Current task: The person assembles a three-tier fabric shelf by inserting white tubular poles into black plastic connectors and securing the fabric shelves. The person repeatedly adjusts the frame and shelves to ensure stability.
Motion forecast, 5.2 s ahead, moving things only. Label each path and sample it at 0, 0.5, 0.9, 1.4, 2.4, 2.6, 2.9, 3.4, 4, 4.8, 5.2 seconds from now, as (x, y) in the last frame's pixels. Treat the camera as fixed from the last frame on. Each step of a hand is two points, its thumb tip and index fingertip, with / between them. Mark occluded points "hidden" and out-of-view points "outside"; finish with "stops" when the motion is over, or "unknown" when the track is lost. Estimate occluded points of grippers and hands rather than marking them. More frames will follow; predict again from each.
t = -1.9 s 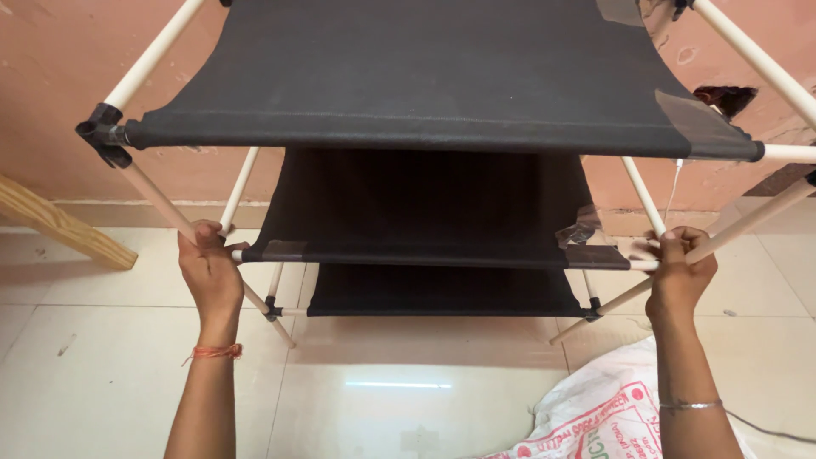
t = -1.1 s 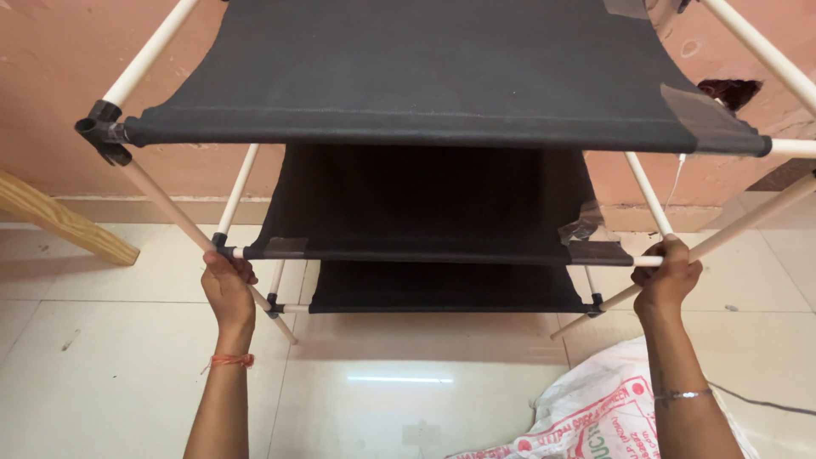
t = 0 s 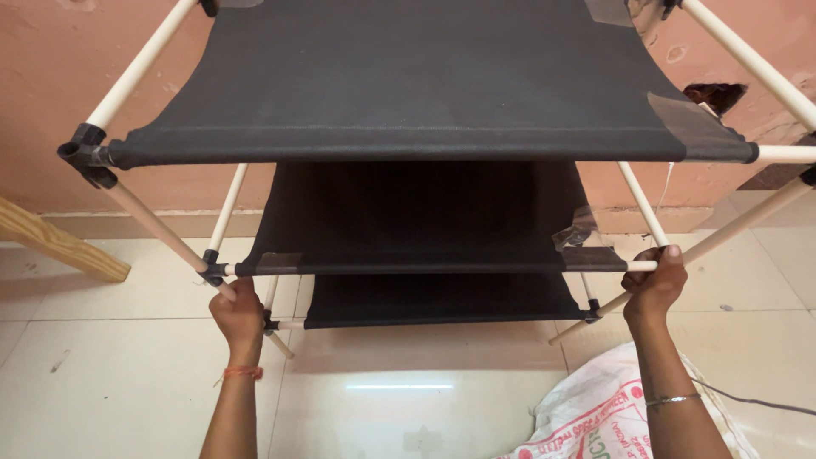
left hand: (244, 275)/(253, 305) (261, 294)/(263, 301) (274, 302)/(279, 306) (274, 305)/(285, 307) (278, 309)/(285, 314) (277, 310)/(278, 318) (273, 309)/(277, 322) (275, 303)/(282, 313) stops
right hand: (680, 251)/(646, 266) (593, 292)/(589, 297) (579, 295)/(568, 296) (573, 294)/(572, 299) (576, 297)/(575, 302) (575, 297)/(574, 302) (576, 299)/(574, 305) (575, 293)/(570, 297) stops

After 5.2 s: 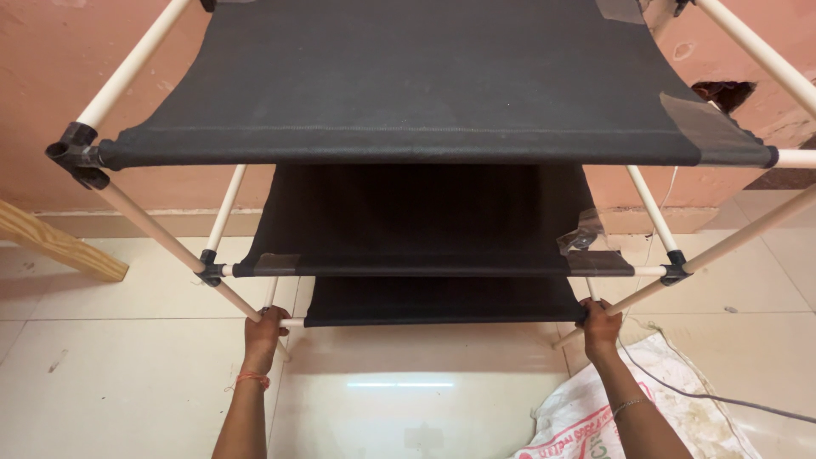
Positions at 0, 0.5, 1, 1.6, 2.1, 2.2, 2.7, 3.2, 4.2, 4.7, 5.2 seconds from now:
left hand: (277, 309)/(288, 318) (278, 309)/(288, 319) (279, 310)/(287, 320) (262, 293)/(247, 284) (223, 252)/(222, 236) (222, 253)/(223, 235) (220, 248)/(222, 233) (214, 263)/(218, 260) (274, 250)/(267, 248) (276, 251)/(263, 258) (270, 257)/(261, 259)
right hand: (586, 296)/(581, 300) (587, 295)/(581, 300) (588, 296)/(581, 301) (623, 284)/(638, 276) (653, 252)/(664, 241) (655, 250)/(664, 240) (668, 257)/(668, 244) (669, 261)/(670, 257) stops

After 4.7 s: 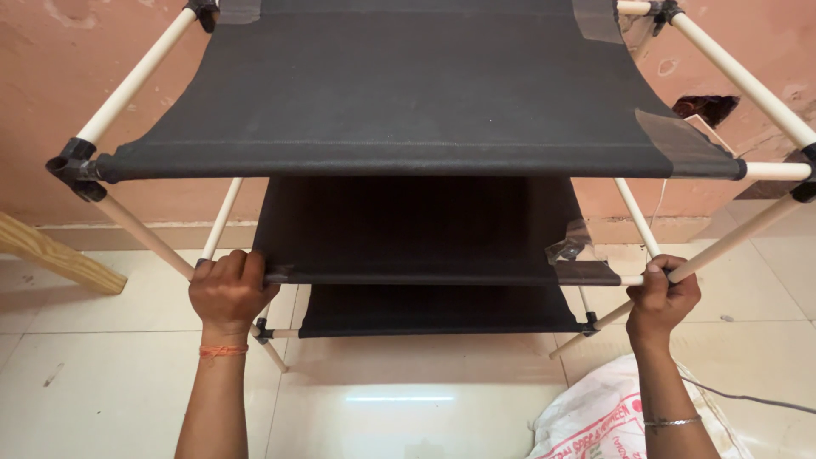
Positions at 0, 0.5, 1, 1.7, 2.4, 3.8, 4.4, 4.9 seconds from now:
right hand: (655, 267)/(653, 266) (655, 269)/(652, 267) (655, 267)/(653, 265) (655, 265)/(652, 265) (586, 284)/(616, 270) (587, 267)/(593, 251) (585, 280)/(592, 238) (578, 252)/(604, 238)

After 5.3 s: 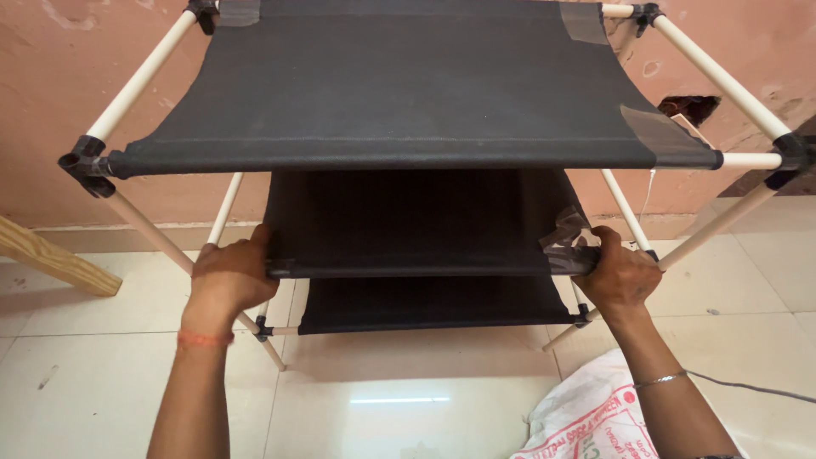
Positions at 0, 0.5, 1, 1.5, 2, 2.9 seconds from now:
left hand: (258, 276)/(265, 233) (254, 263)/(271, 225) (255, 247)/(269, 226) (256, 278)/(272, 234) (255, 264)/(275, 222) (253, 258)/(269, 228)

